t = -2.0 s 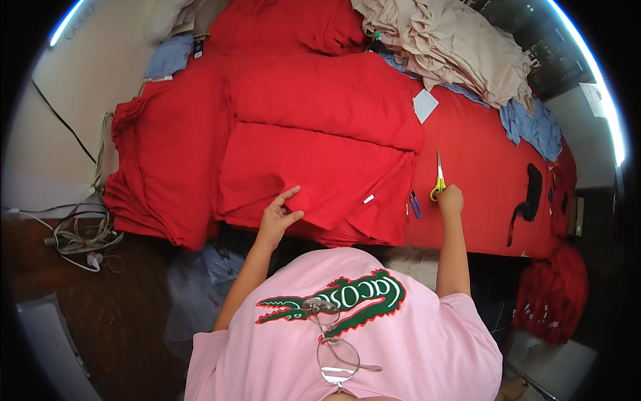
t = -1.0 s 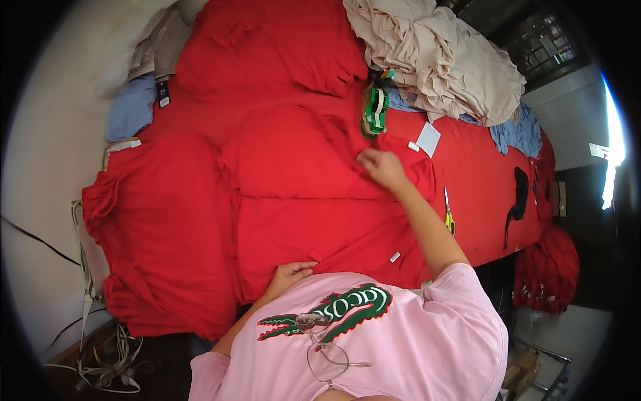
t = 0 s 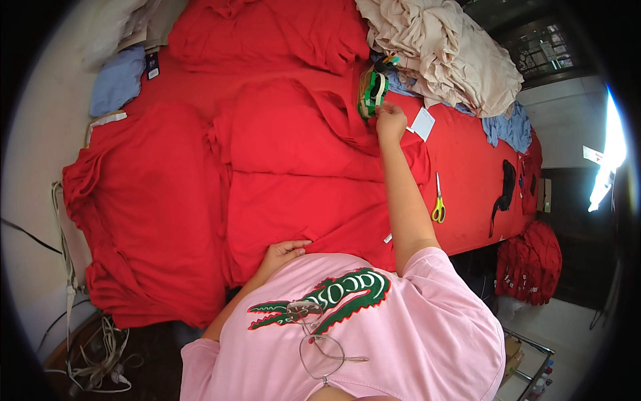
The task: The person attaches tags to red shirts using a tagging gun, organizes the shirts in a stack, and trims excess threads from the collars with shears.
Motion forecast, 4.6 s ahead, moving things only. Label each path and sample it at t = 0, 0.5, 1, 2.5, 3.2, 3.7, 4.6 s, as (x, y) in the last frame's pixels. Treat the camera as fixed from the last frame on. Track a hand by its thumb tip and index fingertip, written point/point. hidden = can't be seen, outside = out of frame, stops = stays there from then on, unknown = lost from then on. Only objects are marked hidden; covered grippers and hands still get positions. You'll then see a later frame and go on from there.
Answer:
red garment: (311, 211) (310, 211) (308, 211) (325, 228) (315, 214) (310, 215) (321, 224)
small piece of tape: hidden (382, 115) (385, 123) (417, 247) (335, 261) (318, 254) (320, 253)
left hand: (303, 250)/(309, 242) (302, 250)/(307, 243) (302, 248)/(306, 240) (226, 269)/(228, 265) (244, 278)/(238, 271) (241, 270)/(241, 269) (268, 266)/(256, 272)
right hand: (379, 107)/(385, 104) (380, 115)/(391, 109) (386, 118)/(396, 118) (406, 252)/(414, 237) (338, 259)/(339, 252) (322, 253)/(318, 248) (434, 207)/(441, 206)

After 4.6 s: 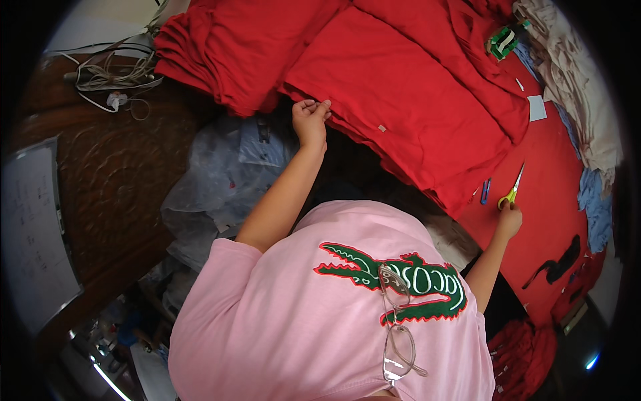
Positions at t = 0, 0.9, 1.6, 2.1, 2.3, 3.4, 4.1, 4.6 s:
yellow-handled scissors: (513, 190) (381, 113) (375, 113) (364, 104) (367, 106) (351, 86) (345, 78) (353, 84)
red garment: (401, 100) (410, 88) (406, 89) (408, 87) (409, 88) (411, 82) stops
left hand: (326, 100)/(312, 101) (352, 106)/(336, 77) (352, 107)/(329, 72) (344, 102)/(319, 66) (343, 99)/(318, 66) (336, 85)/(306, 51) (333, 80)/(302, 47) (340, 87)/(301, 46)
right hand: (504, 199)/(510, 207) (396, 138)/(413, 131) (386, 137)/(401, 134) (374, 131)/(400, 126) (377, 131)/(393, 128) (362, 113)/(385, 111) (356, 106)/(380, 103) (363, 111)/(386, 111)

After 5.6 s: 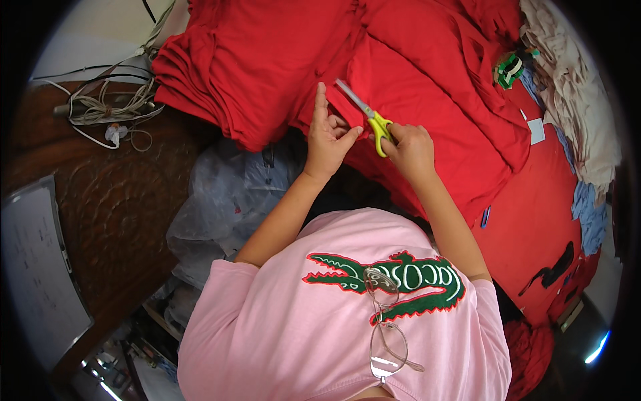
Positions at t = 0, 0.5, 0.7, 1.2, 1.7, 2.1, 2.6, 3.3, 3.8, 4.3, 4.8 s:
yellow-handled scissors: (372, 115) (456, 226) (422, 206) (553, 161) (474, 214) (459, 230) (485, 230) (472, 215) (465, 196) (450, 181) (448, 178)
red garment: (421, 108) (410, 128) (408, 130) (443, 73) (454, 73) stops
red garment: hidden hidden hidden (418, 149) (418, 149) (427, 148) (439, 150) (456, 166) (430, 141) (439, 136) (444, 140)
left hand: (355, 130)/(317, 86) (300, 115)/(299, 95) (308, 99)/(306, 95) outside (335, 127)/(339, 116) (361, 155)/(364, 150) (353, 99)/(353, 93) (445, 189)/(440, 184) (438, 130)/(443, 110) (437, 151)/(444, 123) (443, 156)/(456, 118)
right hand: (382, 135)/(393, 137) (434, 217)/(459, 214) (424, 215)/(440, 210) (549, 172)/(556, 172) (462, 220)/(475, 213) (458, 242)/(466, 232) (477, 246)/(477, 238) (462, 236)/(460, 229) (456, 219)/(455, 212) (445, 205)/(453, 201) (440, 203)/(453, 198)

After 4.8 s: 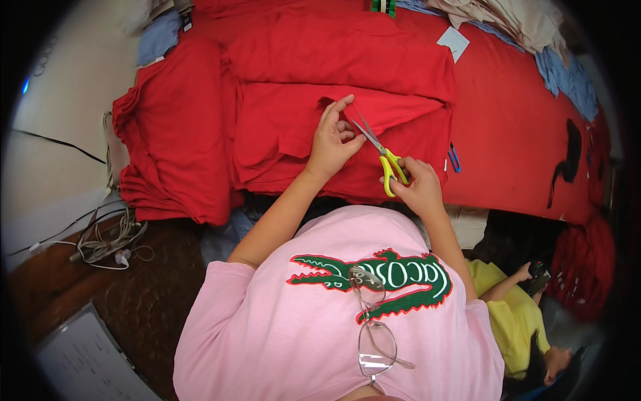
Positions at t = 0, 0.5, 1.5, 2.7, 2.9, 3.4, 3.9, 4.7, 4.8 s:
yellow-handled scissors: (384, 153) (387, 155) (386, 159) (390, 159) (386, 157) (394, 161) (374, 163) (356, 155) (355, 155)
left hand: (363, 138)/(350, 97) (364, 138)/(350, 98) (362, 141)/(344, 106) (332, 161)/(328, 153) (334, 154)/(331, 151) (339, 173)/(331, 165) (327, 153)/(314, 131) (329, 156)/(297, 123) (330, 156)/(297, 124)
right hand: (388, 181)/(401, 168) (390, 182)/(399, 175) (392, 185)/(401, 178) (401, 180)/(405, 175) (395, 179)/(399, 173) (405, 181)/(408, 176) (388, 185)/(398, 169) (369, 182)/(380, 162) (369, 180)/(379, 161)

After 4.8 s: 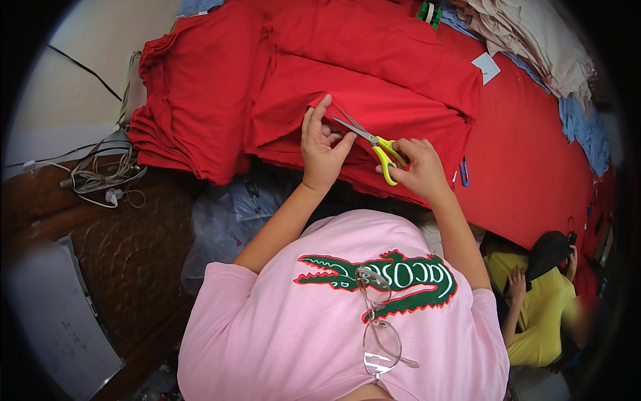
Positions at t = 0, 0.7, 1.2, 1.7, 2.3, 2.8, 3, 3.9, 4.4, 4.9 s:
yellow-handled scissors: (375, 142) (368, 135) (371, 139) (383, 120) (397, 144) (444, 159) (376, 142) (316, 134) (307, 128) (328, 113)
red garment: (363, 108) (360, 106) (353, 108) (350, 112) (364, 123) (354, 113) (342, 114) (329, 109) (328, 103) (339, 105)
left hand: (352, 136)/(328, 96) (346, 131)/(322, 94) (349, 136)/(321, 100) (340, 141)/(329, 125) (272, 125)/(269, 120) (261, 128)/(249, 119) (288, 141)/(277, 129) (287, 138)/(261, 112) (283, 129)/(257, 106) (280, 131)/(257, 113)
right hand: (383, 168)/(396, 154) (377, 162)/(390, 149) (377, 163)/(387, 155) (390, 137)/(398, 124) (408, 161)/(416, 149) (424, 180)/(427, 176) (378, 164)/(386, 157) (329, 152)/(345, 142) (320, 147)/(337, 136) (332, 134)/(344, 136)

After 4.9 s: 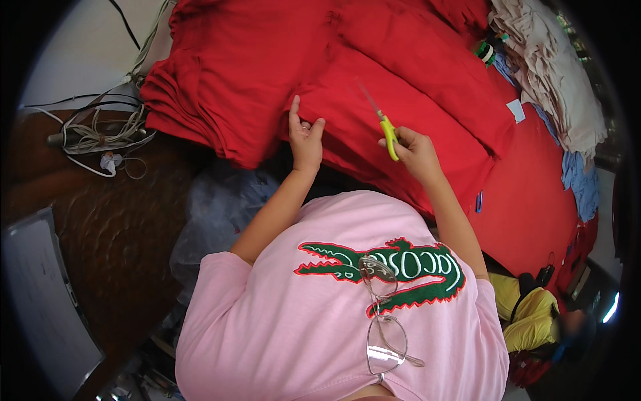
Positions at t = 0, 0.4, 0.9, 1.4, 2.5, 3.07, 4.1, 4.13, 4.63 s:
yellow-handled scissors: (384, 120) (413, 157) (394, 154) (390, 154) (373, 139) (460, 202) (498, 193) (488, 198) (439, 201)
red garment: (393, 115) (392, 121) (400, 120) (401, 122) (403, 116) (403, 133) (441, 78) stops
left hand: (325, 124)/(304, 99) (354, 149)/(346, 135) (365, 148)/(346, 115) (365, 148)/(344, 113) (352, 132)/(327, 100) (315, 131)/(312, 105) (362, 146)/(368, 138) (359, 164)/(365, 154) (342, 166)/(341, 159)
right hand: (384, 143)/(393, 146) (408, 176)/(416, 179) (405, 178)/(421, 168) (397, 176)/(409, 170) (381, 161)/(397, 157) (443, 210)/(461, 200) (487, 207)/(490, 202) (476, 214)/(478, 210) (445, 216)/(449, 206)

